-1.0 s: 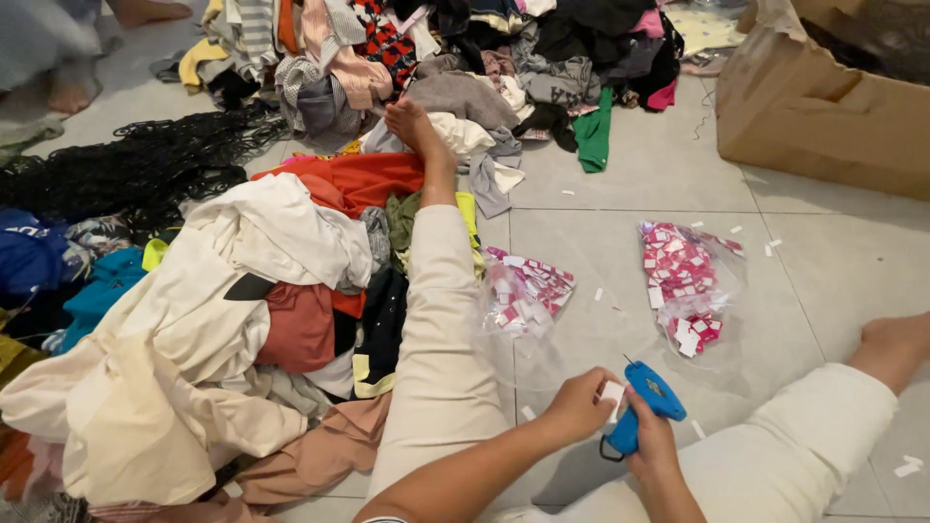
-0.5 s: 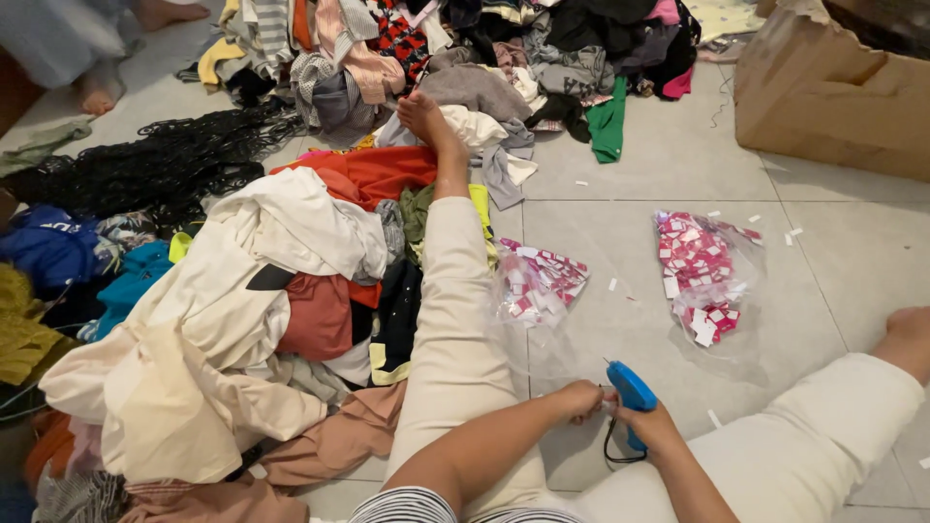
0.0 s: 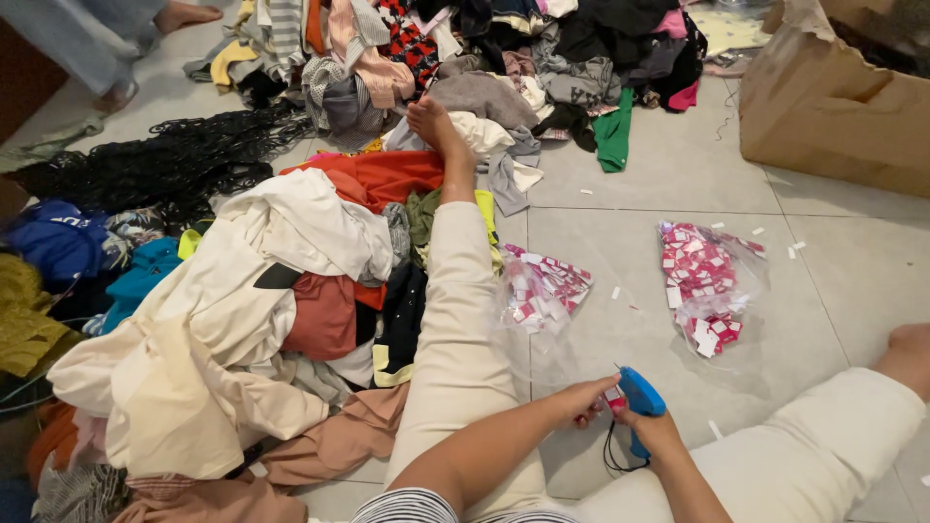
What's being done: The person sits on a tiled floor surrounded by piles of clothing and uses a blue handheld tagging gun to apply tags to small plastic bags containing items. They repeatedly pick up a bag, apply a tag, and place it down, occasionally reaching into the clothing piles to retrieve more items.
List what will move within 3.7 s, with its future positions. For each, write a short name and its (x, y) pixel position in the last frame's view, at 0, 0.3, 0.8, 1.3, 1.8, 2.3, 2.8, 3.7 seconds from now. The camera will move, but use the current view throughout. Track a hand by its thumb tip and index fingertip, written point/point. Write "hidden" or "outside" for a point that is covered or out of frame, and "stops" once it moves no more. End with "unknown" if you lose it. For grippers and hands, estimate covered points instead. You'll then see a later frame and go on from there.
blue tagging gun: (641, 402) (642, 400) (643, 402) (638, 403) (639, 401) (641, 400) (649, 397) (663, 407)
small pink and white tag: (615, 397) (617, 397) (615, 396) (616, 403) (614, 400) (615, 403) (604, 373) (602, 382)
left hand: (621, 376)/(608, 398) (616, 397)/(608, 403) (606, 409)/(611, 401) (610, 398)/(608, 396) (615, 389)/(608, 397) (615, 392)/(607, 392) (602, 377)/(596, 365) (591, 371)/(600, 382)
right hand: (616, 409)/(620, 387) (614, 403)/(623, 390) (616, 405)/(627, 378) (616, 416)/(619, 382) (616, 412)/(617, 398) (617, 413)/(623, 391) (618, 384)/(625, 391) (644, 399)/(641, 409)

